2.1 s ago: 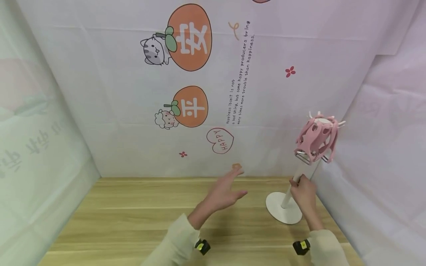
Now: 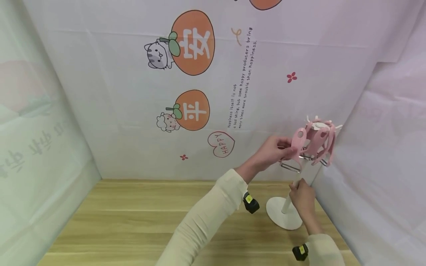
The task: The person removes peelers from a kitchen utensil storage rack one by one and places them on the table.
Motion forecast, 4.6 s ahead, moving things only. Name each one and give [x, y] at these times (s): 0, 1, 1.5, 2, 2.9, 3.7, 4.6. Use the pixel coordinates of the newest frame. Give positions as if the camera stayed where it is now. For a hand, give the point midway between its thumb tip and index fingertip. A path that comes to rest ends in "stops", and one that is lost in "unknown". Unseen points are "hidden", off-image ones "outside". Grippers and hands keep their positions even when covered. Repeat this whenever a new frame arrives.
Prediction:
pink peeler: [296, 150] [266, 179] [256, 193] [252, 209] [249, 227] stops
left hand: [301, 149] [272, 178] [262, 192] [256, 207] [252, 224] [250, 227] [244, 218]

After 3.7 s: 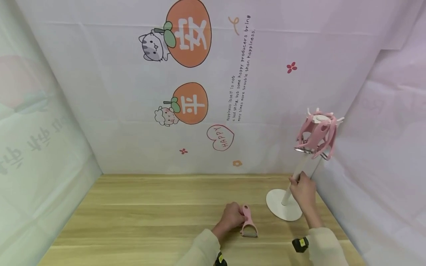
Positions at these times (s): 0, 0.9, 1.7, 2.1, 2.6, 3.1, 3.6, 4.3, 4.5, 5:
pink peeler: [315, 136] [315, 136] [313, 137] [306, 133] [305, 134] [305, 134] [308, 133] [307, 131] [302, 131] [287, 139]
left hand: [250, 220] [244, 211] [254, 191] [256, 188] [275, 172] [302, 139] [313, 135] [312, 129] [308, 128] [293, 141]

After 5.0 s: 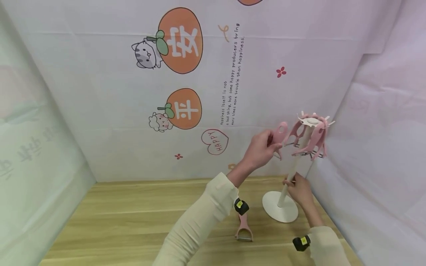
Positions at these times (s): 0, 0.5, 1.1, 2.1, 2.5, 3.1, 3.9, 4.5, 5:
pink peeler: [279, 140] [268, 150] [256, 165] [233, 194] [230, 207] [226, 222] stops
left hand: [284, 142] [274, 153] [261, 169] [239, 195] [234, 207] [231, 217] [229, 219] [227, 217] [221, 209]

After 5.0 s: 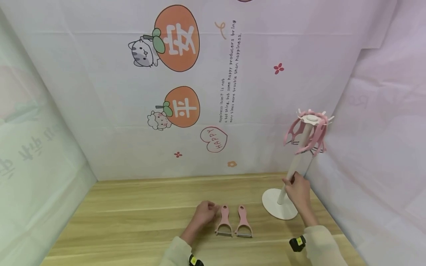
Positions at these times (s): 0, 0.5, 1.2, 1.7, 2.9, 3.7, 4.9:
pink peeler: [292, 132] [293, 133] [294, 136] [294, 136] [295, 135] [297, 134] [272, 140]
left hand: [221, 206] [219, 201] [227, 194] [253, 176] [297, 133] [303, 135] [279, 141]

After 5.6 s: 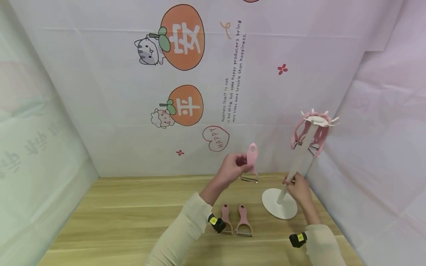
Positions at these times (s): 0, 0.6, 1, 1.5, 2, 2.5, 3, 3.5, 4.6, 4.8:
pink peeler: [252, 163] [241, 183] [227, 194] [218, 202] [211, 211] [209, 216] [209, 217] stops
left hand: [257, 165] [246, 183] [233, 195] [223, 203] [214, 211] [211, 214] [209, 213] [207, 210] [228, 194] [243, 188]

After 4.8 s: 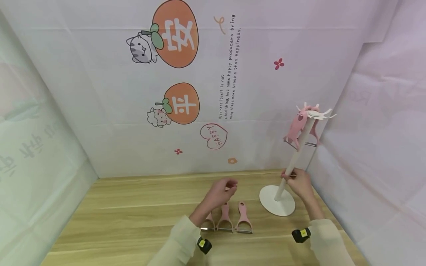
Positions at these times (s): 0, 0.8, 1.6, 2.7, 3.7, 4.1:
pink peeler: [295, 130] [295, 131] [296, 133] [287, 129] [256, 148] [247, 156]
left hand: [242, 186] [284, 142] [303, 130] [292, 129] [263, 148] [253, 158]

